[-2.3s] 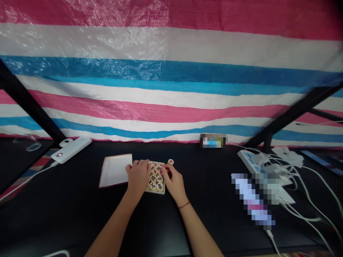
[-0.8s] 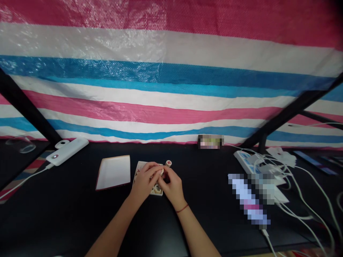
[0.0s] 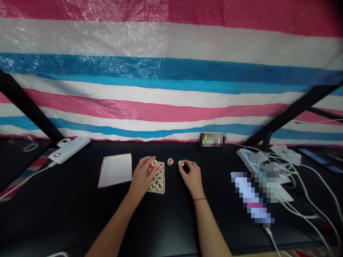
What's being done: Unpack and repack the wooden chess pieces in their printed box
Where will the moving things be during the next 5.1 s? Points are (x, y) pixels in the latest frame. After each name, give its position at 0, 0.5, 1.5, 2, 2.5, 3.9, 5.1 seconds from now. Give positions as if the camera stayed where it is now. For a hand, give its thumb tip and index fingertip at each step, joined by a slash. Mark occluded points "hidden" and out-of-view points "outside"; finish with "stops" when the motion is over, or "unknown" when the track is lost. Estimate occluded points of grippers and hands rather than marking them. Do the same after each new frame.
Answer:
round wooden chess piece with red character: (154, 163) (161, 169) (178, 162) stops
round wooden chess piece with red character: hidden hidden hidden hidden hidden (162, 167) (182, 165)
left hand: (154, 165)/(156, 157) (160, 172)/(162, 164) (140, 161)/(145, 159) (137, 162)/(141, 160) (153, 165)/(152, 169) (161, 168)/(164, 163) (158, 168)/(159, 159)
right hand: (181, 166)/(182, 162) (168, 170)/(167, 164) (178, 165)/(177, 163) (179, 164)/(180, 161) (163, 167)/(161, 161) (162, 171)/(161, 164) (182, 165)/(184, 161)

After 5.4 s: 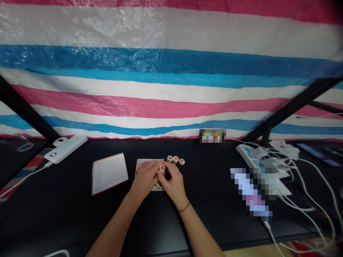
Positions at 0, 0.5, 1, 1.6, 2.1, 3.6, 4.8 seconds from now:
round wooden chess piece with red character: (162, 168) (186, 162) (181, 160) stops
left hand: (159, 170)/(164, 161) (151, 164)/(155, 157) (149, 164)/(153, 160) (150, 164)/(152, 162) (157, 164)/(160, 161) (163, 166)/(166, 162) (158, 166)/(161, 159)
right hand: (161, 170)/(160, 163) (185, 162)/(185, 160) (182, 165)/(180, 160) (175, 162)/(172, 159) (163, 164)/(160, 165) (163, 169)/(162, 163) (175, 164)/(174, 159)

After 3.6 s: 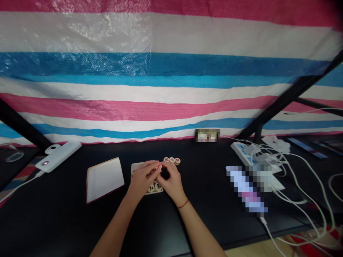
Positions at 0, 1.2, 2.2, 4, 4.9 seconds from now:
round wooden chess piece with red character: (160, 167) hidden (181, 163) hidden hidden
round wooden chess piece with red character: hidden (155, 167) (184, 163) stops
left hand: (159, 169)/(162, 165) (154, 169)/(157, 161) (151, 169)/(155, 163) (135, 172)/(136, 174) (137, 172)/(138, 174)
right hand: (159, 172)/(158, 166) (171, 166)/(170, 161) (184, 163)/(184, 161) (153, 176)/(148, 166) (148, 182)/(146, 172)

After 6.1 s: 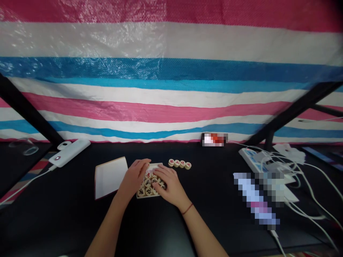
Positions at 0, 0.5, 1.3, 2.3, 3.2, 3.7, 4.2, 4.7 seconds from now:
round wooden chess piece with red character: hidden (158, 170) (164, 175) (172, 168) stops
left hand: (146, 165)/(151, 161) (158, 170)/(161, 169) (161, 180)/(166, 170) (155, 170)/(157, 163) (149, 171)/(148, 174) (151, 169)/(152, 168) (159, 170)/(160, 169) (155, 168)/(158, 166)
right hand: (154, 183)/(152, 173) (165, 174)/(165, 170) (163, 179)/(164, 172) (172, 171)/(174, 171) (160, 178)/(162, 171) (163, 177)/(165, 171) (175, 171)/(177, 168) (178, 173)/(178, 172)

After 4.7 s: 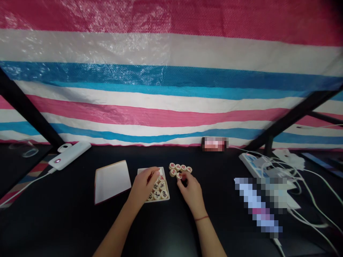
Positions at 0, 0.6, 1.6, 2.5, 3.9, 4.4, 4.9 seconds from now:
round wooden chess piece with red character: (158, 173) (158, 174) (180, 172) stops
round wooden chess piece with red character: hidden hidden hidden hidden (160, 175) (162, 175) (166, 180)
left hand: (157, 172)/(159, 170) (160, 177)/(161, 168) (158, 176)/(160, 166) (157, 179)/(156, 180) (161, 177)/(162, 173) (162, 177)/(165, 170) (167, 183)/(166, 180)
right hand: (179, 178)/(179, 176) (182, 176)/(179, 174) (180, 175)/(180, 172) (164, 183)/(164, 176) (186, 180)/(186, 178) (187, 178)/(185, 174) (168, 186)/(166, 178)

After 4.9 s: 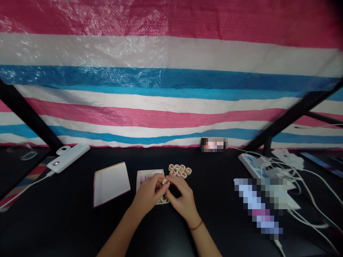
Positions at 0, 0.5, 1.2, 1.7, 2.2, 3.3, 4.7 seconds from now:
round wooden chess piece with red character: (165, 182) (185, 175) stops
round wooden chess piece with red character: hidden hidden (161, 181) (164, 183) (190, 175) hidden (189, 177)
round wooden chess piece with red character: hidden hidden hidden hidden (157, 177) (158, 175) (194, 177)
left hand: (166, 185)/(165, 182) (164, 182)/(163, 171) (154, 177)/(156, 176) (162, 182)/(166, 182) (156, 177)/(159, 176) (162, 178)/(161, 171) (151, 177)/(159, 173)
right hand: (167, 187)/(165, 179) (185, 177)/(185, 175) (167, 183)/(167, 178) (163, 187)/(162, 179) (195, 182)/(188, 176) (190, 177)/(189, 174) (194, 175)/(195, 175)

